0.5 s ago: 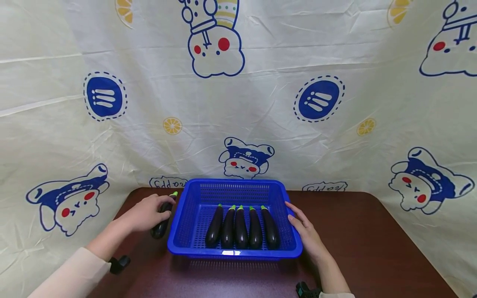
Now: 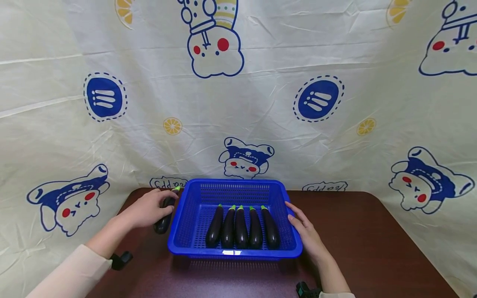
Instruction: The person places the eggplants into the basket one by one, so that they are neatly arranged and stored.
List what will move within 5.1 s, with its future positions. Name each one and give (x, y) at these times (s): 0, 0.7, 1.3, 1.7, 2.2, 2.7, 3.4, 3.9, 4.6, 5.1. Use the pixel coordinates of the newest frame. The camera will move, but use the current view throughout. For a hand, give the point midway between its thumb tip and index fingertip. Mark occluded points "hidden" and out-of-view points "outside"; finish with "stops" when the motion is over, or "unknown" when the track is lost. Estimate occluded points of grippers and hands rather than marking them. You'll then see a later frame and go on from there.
dark purple eggplant with green stem: (166, 212) (170, 211) (177, 209) (183, 209) (189, 211) (195, 215) (199, 220) (200, 223) stops
left hand: (186, 202) (190, 201) (196, 199) (203, 199) (209, 203) (214, 207) (217, 213) (218, 216) stops

